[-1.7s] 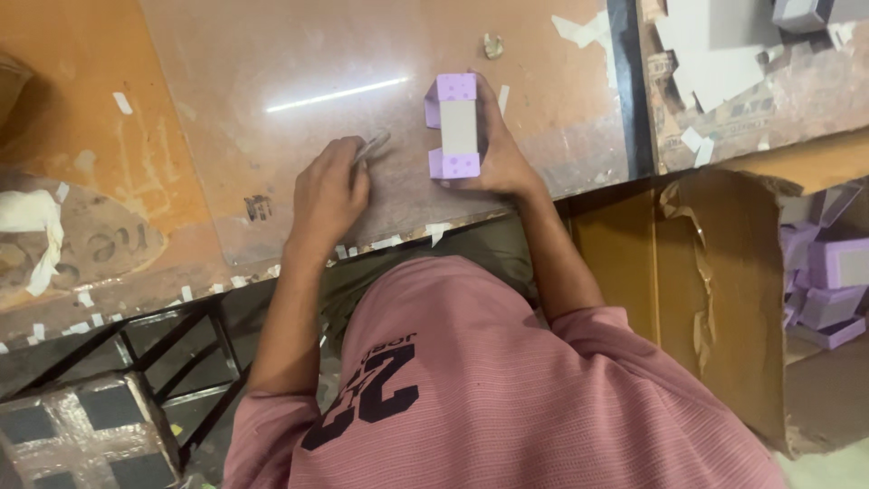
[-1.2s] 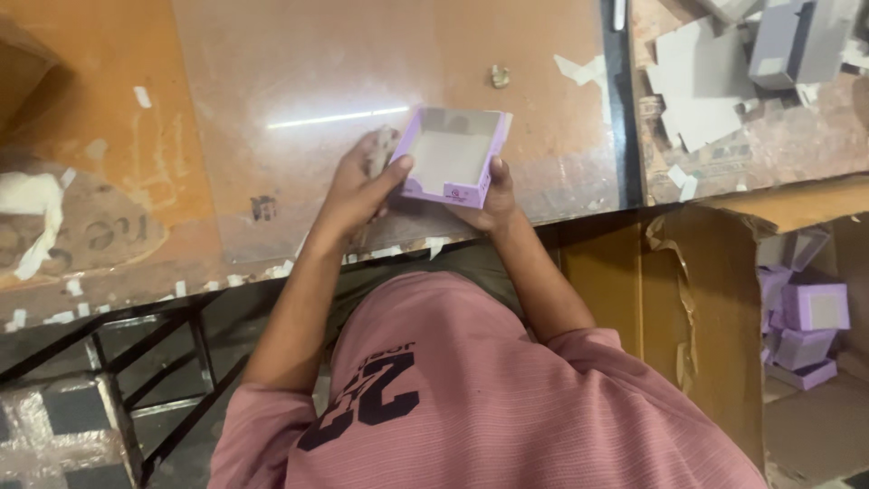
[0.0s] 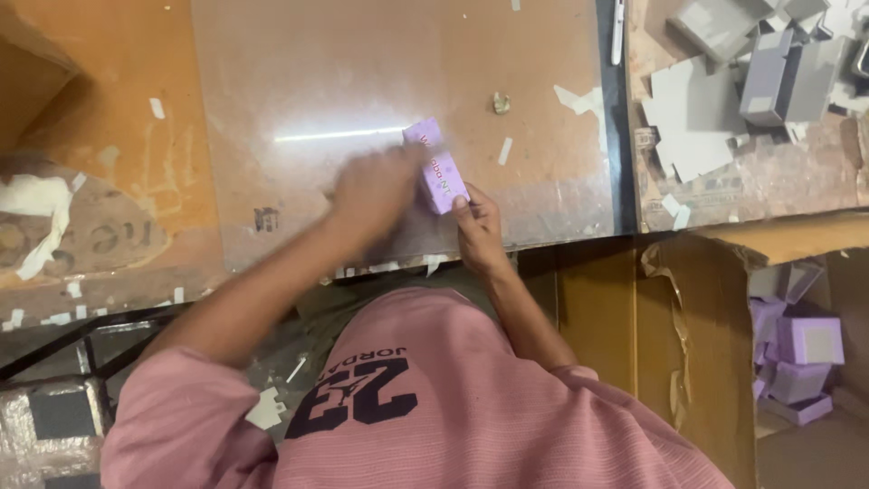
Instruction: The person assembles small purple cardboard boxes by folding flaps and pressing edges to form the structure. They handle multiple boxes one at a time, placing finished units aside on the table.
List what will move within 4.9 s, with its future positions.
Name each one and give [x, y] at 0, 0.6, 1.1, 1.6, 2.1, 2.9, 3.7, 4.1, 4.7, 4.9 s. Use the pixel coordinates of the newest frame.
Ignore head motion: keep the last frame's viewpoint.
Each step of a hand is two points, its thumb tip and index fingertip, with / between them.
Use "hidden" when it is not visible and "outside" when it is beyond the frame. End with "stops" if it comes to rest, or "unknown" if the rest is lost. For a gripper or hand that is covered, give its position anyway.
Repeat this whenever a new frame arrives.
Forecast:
small purple cardboard box: [433, 166] [439, 163] [435, 164] [441, 164] [427, 168] [420, 155] [441, 176] [438, 179] [468, 177] [467, 172]
flat wooden creasing stick: [396, 168] [411, 207] [397, 127] [404, 162] [403, 176] [387, 142] [409, 143] [413, 205] stops
left hand: [408, 163]/[411, 148] [410, 212]/[420, 200] [393, 142]/[394, 131] [405, 182]/[407, 170] [406, 186]/[408, 174] [392, 163]/[382, 156] [411, 149]/[403, 143] [419, 201]/[405, 198] [419, 198]/[410, 194] [412, 202]/[402, 200]
right hand: [458, 197]/[444, 180] [448, 203]/[439, 183] [450, 200]/[438, 177] [440, 215]/[436, 193] [437, 210]/[431, 189] [437, 212]/[430, 186] [447, 216]/[440, 191] [444, 217]/[437, 199] [462, 196]/[458, 182] [442, 217]/[445, 201]

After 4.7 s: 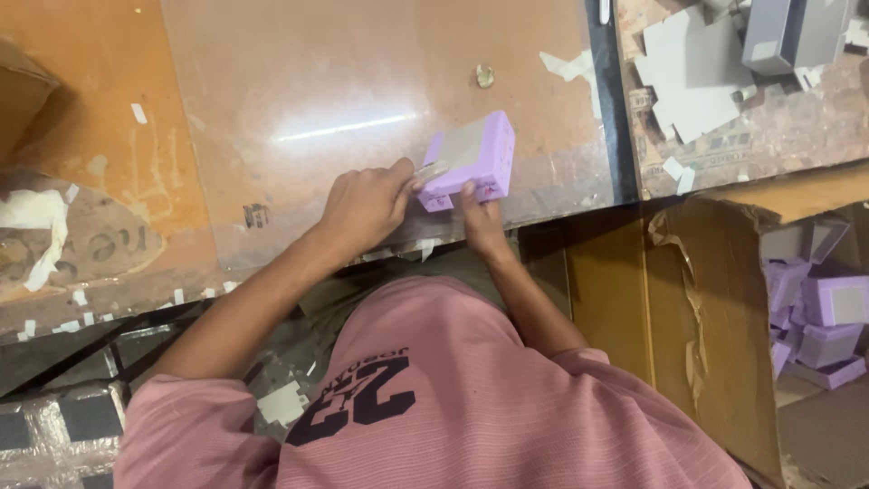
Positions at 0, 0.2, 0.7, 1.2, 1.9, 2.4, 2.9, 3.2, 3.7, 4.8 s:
small purple cardboard box: [467, 160] [465, 155] [435, 167] [440, 152] [562, 177] [485, 159] [520, 212] [613, 164] [841, 296] hidden
flat wooden creasing stick: [405, 183] [404, 190] [400, 158] [390, 106] [371, 148] [359, 164] [361, 163] [334, 178] [304, 184] [329, 155]
left hand: [414, 184]/[405, 180] [407, 187]/[397, 186] [416, 164]/[419, 151] [417, 138]/[404, 109] [381, 151]/[364, 155] [364, 166]/[354, 178] [359, 168]/[352, 174] [355, 173]/[348, 179] [330, 166]/[322, 179] [333, 153]/[322, 165]
right hand: [462, 180]/[458, 166] [442, 203]/[445, 186] [450, 210]/[444, 191] [476, 195]/[462, 179] [539, 253]/[550, 232] [521, 217]/[509, 218] [549, 260]/[559, 264] [647, 232]/[626, 230] [847, 254]/outside [407, 89]/[409, 75]

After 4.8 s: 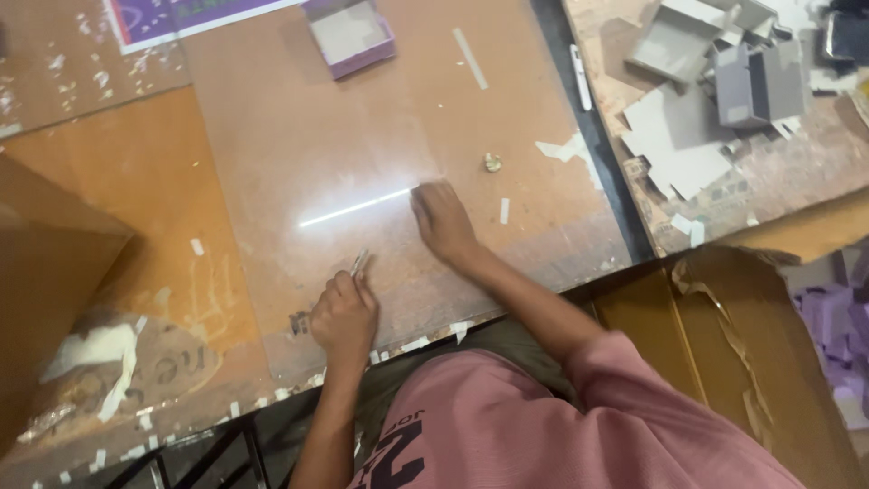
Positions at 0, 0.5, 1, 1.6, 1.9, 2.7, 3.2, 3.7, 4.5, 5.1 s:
flat wooden creasing stick: [353, 276] [346, 263] [363, 261] [382, 258] [369, 215] [403, 281] [364, 226] [351, 249] [387, 275] [381, 282]
small purple cardboard box: [350, 34] [351, 63] [400, 254] [397, 207] [393, 206] [345, 166] [415, 224] [404, 295] [408, 277] [410, 276]
left hand: [356, 273]/[348, 286] [350, 266]/[342, 271] [375, 270]/[360, 258] [376, 282]/[375, 274] [368, 224]/[363, 217] [403, 289]/[399, 281] [371, 236]/[367, 218] [354, 248]/[349, 239] [401, 295]/[407, 256] [382, 302]/[394, 264]
right hand: [415, 204]/[416, 192] [339, 114]/[347, 108] [386, 232]/[377, 193] [426, 218]/[403, 198] [421, 221]/[398, 194] [395, 158]/[377, 105] [423, 254]/[432, 216] [436, 236]/[443, 206] [436, 312]/[426, 275] [443, 301]/[431, 282]

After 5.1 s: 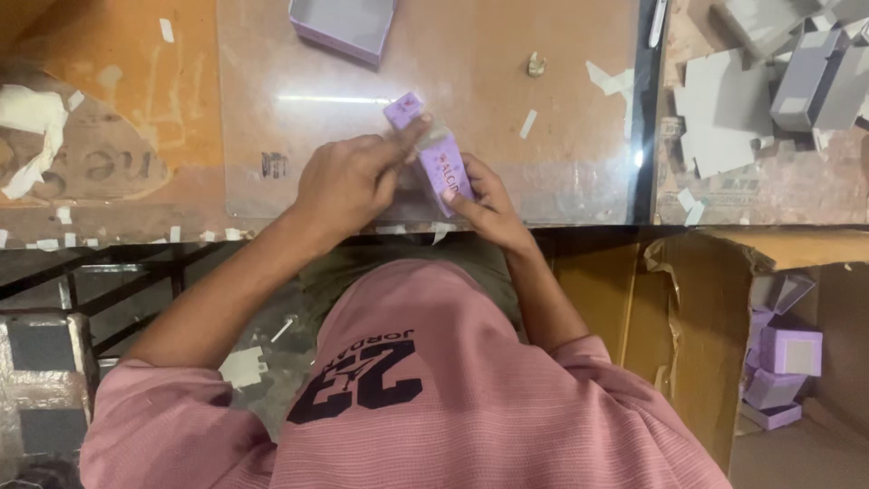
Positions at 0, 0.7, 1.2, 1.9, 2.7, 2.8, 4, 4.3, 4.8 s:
flat wooden creasing stick: [399, 147] [352, 74] [435, 181] [432, 171] [411, 140] [431, 145] [379, 146] [394, 165] [379, 182]
small purple cardboard box: [429, 153] [444, 144] [431, 134] [426, 127] [454, 142] [459, 147] [442, 140] [440, 134] [443, 151]
left hand: [392, 170]/[422, 130] [386, 97]/[388, 40] [424, 180]/[462, 148] [421, 167]/[457, 132] [420, 160]/[442, 151] [447, 166]/[467, 158] [385, 164]/[376, 139] [409, 180]/[408, 161] [376, 196]/[372, 192]
right hand: [447, 198]/[439, 175] [457, 186]/[454, 165] [439, 184]/[437, 164] [443, 178]/[438, 173] [462, 218]/[514, 114] [472, 206]/[515, 96] [440, 191]/[508, 126] [432, 188]/[504, 127] [486, 165]/[460, 150]

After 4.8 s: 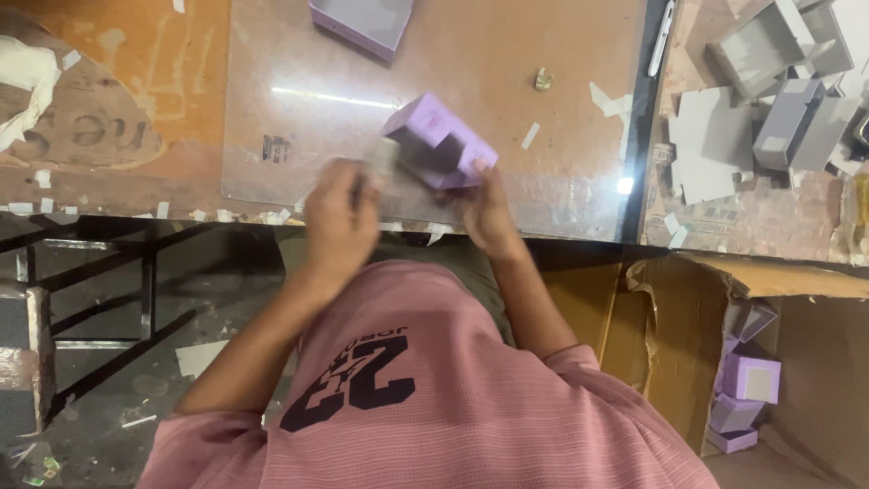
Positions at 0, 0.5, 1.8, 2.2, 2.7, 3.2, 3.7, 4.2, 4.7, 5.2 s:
flat wooden creasing stick: [375, 166] [313, 135] [317, 228] [394, 246] [391, 194] [378, 176] [346, 185] [317, 137] [371, 72] [412, 167]
small purple cardboard box: [440, 141] [452, 154] [522, 249] [499, 229] [498, 212] [813, 367] hidden hidden hidden hidden
small purple cardboard box: [361, 19] [361, 19] [361, 19] [361, 19] [361, 19] [361, 19] [361, 19] [390, 81] [396, 130] [415, 124]
left hand: [370, 180]/[366, 176] [325, 143]/[326, 139] [363, 231]/[346, 206] [421, 267]/[411, 202] [419, 208]/[396, 147] [402, 166]/[396, 144] [354, 193]/[351, 166] [309, 157]/[306, 111] [364, 95]/[391, 52] [391, 180]/[419, 148]
right hand: [480, 160]/[453, 145] [535, 155]/[426, 161] [601, 225]/[489, 202] [582, 235]/[482, 202] [527, 292]/[485, 256] [821, 445]/[824, 387] [416, 129]/[437, 83] [403, 139]/[395, 123] [409, 182]/[398, 178] [418, 175]/[406, 162]

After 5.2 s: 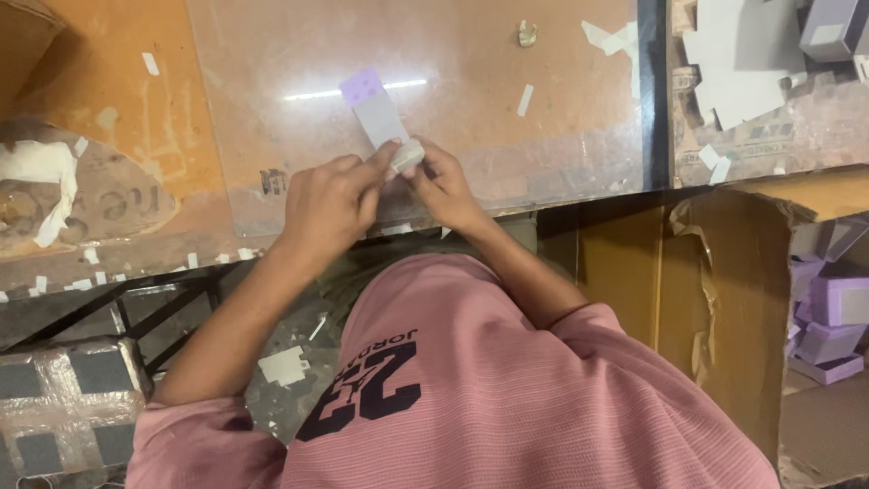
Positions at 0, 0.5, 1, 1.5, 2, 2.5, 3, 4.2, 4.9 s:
flat wooden creasing stick: [391, 163] [353, 115] [380, 163] [287, 87] [306, 122] [364, 183] [305, 105] [337, 51] [354, 77]
small purple cardboard box: [380, 120] [377, 128] [384, 137] [369, 145] [344, 137] [354, 131] [380, 154] [389, 129] [395, 116]
left hand: [373, 180]/[394, 142] [350, 139]/[362, 125] [369, 179]/[384, 148] [281, 89]/[294, 57] [308, 134]/[304, 120] [350, 198]/[369, 167] [322, 109]/[331, 69] [368, 86]/[391, 79] [363, 87]/[366, 78]
right hand: [403, 168]/[391, 156] [405, 167]/[395, 154] [398, 184]/[389, 146] [396, 175]/[388, 152] [328, 209]/[323, 172] [379, 181]/[370, 179] [401, 181]/[391, 172] [394, 179]/[438, 107] [385, 172]/[447, 97]

